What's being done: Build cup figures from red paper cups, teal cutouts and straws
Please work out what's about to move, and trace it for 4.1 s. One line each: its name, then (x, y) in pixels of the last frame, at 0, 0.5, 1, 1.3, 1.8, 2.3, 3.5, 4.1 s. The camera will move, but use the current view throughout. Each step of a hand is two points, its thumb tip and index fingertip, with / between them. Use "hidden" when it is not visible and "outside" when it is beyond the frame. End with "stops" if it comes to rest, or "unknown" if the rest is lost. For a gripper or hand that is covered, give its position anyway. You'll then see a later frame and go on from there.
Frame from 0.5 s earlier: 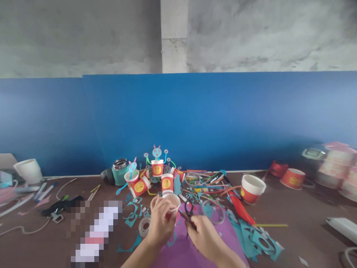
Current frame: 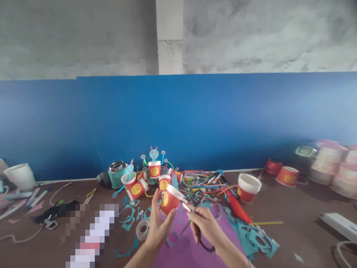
red paper cup: (172, 201) (172, 201) (165, 197) (167, 197) (168, 200) (164, 199) (173, 203) (176, 207)
black-handled scissors: (198, 226) (192, 209) (192, 227) stops
wooden stick: hidden hidden hidden hidden (193, 196) (197, 173) (186, 180) (188, 181)
left hand: (172, 208)/(158, 190) (174, 209)/(167, 194) (167, 202)/(159, 192) (168, 203)/(164, 194) (163, 202)/(161, 193) (161, 199)/(161, 193) (176, 213)/(168, 195) (175, 218)/(170, 197)
right hand: (185, 211)/(191, 230) (190, 214)/(190, 224) (199, 219)/(189, 205) (193, 193)/(191, 196) (195, 190)/(191, 191) (195, 174)/(193, 171) (180, 182)/(180, 190) (180, 185)/(181, 193)

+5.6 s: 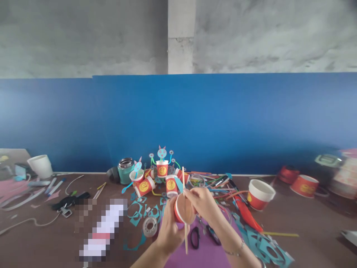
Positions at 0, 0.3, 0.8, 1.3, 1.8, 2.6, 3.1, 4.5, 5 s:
red paper cup: hidden (180, 209) (172, 200) (167, 199) (171, 200) (171, 202) (170, 201) stops
wooden stick: (185, 210) (187, 225) (181, 216) (187, 228) (193, 232) (197, 235) (197, 234) (196, 227) (202, 233)
right hand: (184, 190)/(190, 205) (185, 207)/(192, 217) (188, 226)/(192, 237) (198, 241)/(204, 253) (188, 224)/(197, 240) (189, 224)/(198, 240) (187, 223)/(196, 238) (180, 211)/(188, 223) (187, 218)/(197, 238)

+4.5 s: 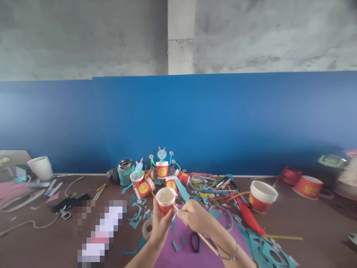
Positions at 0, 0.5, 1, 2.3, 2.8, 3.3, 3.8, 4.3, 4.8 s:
wooden stick: (196, 230) (201, 236) (196, 236) (195, 234) (196, 233) (194, 234) (192, 236) (213, 233) (206, 184)
right hand: (179, 213)/(188, 226) (187, 220)/(197, 241) (185, 221)/(187, 236) (182, 216)/(188, 229) (183, 215)/(188, 227) (177, 209)/(184, 225) (175, 208)/(180, 225) (196, 218)/(208, 235) (196, 183)/(197, 190)

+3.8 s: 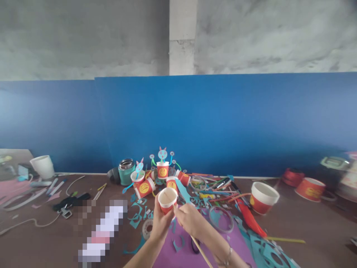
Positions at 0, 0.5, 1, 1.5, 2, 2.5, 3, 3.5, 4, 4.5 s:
wooden stick: (192, 237) (214, 234) (207, 185) (201, 191) (201, 195) (192, 234) (202, 227) (204, 231) (205, 231) (203, 227)
right hand: (175, 208)/(180, 225) (197, 219)/(209, 236) (197, 184)/(198, 191) (189, 191)/(187, 199) (188, 193)/(183, 200) (183, 215)/(171, 216) (179, 209)/(179, 205) (181, 212)/(181, 220) (182, 212)/(185, 223) (180, 207)/(178, 214)

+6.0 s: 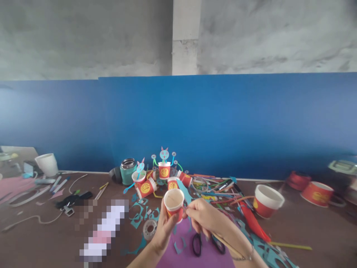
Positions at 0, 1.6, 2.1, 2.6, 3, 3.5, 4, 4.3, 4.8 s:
red paper cup: (174, 205) (169, 209) (172, 208) (176, 207) (162, 200) (165, 205) (171, 204) (178, 208) (178, 208)
black-handled scissors: (204, 239) (204, 239) (204, 239) (204, 239) (204, 239) (199, 237) (205, 226) (187, 211) (183, 215)
wooden stick: (213, 234) (200, 237) (201, 235) (205, 231) (223, 238) (177, 254) stops
left hand: (177, 211)/(173, 195) (159, 201)/(165, 197) unknown
right hand: (188, 213)/(185, 221) (182, 217)/(181, 226) (179, 214)/(177, 221) (182, 205)/(183, 215) (201, 226)/(201, 232) (206, 234)/(191, 223) (218, 220)/(202, 206) (199, 211)/(185, 202) (193, 214)/(182, 212)

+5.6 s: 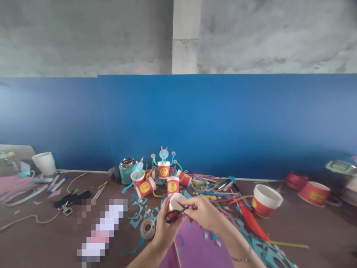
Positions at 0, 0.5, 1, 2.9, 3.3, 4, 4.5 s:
black-handled scissors: (180, 211) (185, 219) (184, 217) (185, 222) (183, 216) (184, 218) (188, 210)
right hand: (188, 214)/(179, 214) (196, 219)/(192, 226) (193, 215)/(183, 213) (198, 218)/(196, 226) (193, 217)/(188, 225) (190, 215)/(182, 218) (195, 211)/(182, 201)

